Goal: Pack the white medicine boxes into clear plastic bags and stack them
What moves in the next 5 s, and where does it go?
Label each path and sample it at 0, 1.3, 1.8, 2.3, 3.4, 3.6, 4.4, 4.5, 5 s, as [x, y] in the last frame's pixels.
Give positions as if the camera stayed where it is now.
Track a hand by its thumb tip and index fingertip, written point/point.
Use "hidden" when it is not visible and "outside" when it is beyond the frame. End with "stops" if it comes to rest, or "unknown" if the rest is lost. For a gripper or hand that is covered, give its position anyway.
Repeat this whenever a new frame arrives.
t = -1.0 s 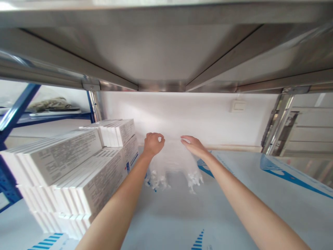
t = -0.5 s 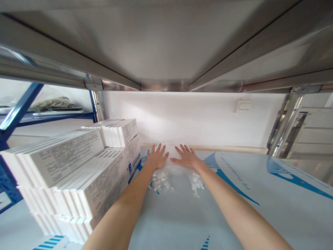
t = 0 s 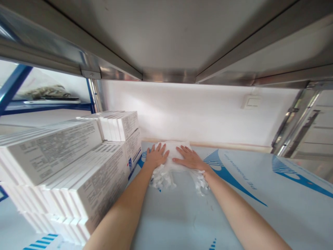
clear plastic bags: [177, 162] [177, 158] [179, 157] [183, 156] [180, 157] stops
left hand: [168, 152]/[165, 145] [165, 143]/[163, 139] [170, 164]/[163, 154] [166, 158]/[165, 153] [181, 209]/[178, 213] [182, 209]/[181, 212] [183, 206]/[182, 209] stops
right hand: [172, 160]/[176, 147] [198, 148]/[194, 146] [203, 162]/[200, 167] [215, 163]/[218, 171] [191, 208]/[200, 214] [190, 205]/[200, 212] [191, 202]/[201, 210] stops

